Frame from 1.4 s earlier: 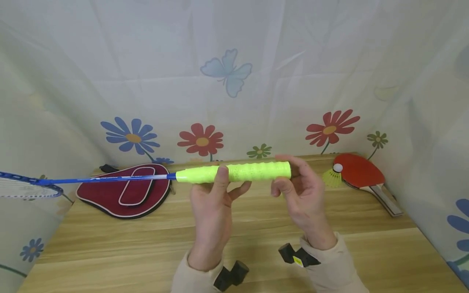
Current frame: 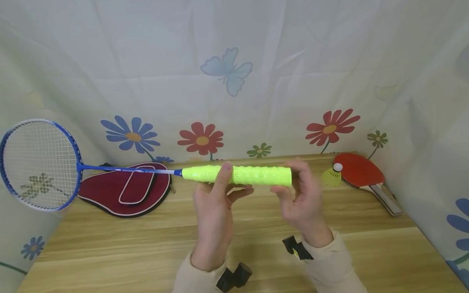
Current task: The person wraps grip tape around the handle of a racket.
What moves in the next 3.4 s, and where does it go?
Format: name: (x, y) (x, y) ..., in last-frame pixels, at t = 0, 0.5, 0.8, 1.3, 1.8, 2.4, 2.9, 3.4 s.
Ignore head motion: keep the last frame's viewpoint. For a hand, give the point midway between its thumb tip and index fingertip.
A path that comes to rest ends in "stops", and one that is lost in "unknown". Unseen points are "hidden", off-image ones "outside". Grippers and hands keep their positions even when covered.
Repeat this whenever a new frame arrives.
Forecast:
blue badminton racket with neon yellow grip: (154, 172) (150, 164) (149, 165) (149, 169) (153, 167) (164, 176) (194, 180) (233, 202)
left hand: (226, 163) (222, 161) (222, 162) (224, 164) (227, 164) (240, 165) (265, 177) (284, 231)
right hand: (269, 175) (268, 175) (269, 181) (269, 175) (277, 173) (260, 175) (267, 181) (286, 203)

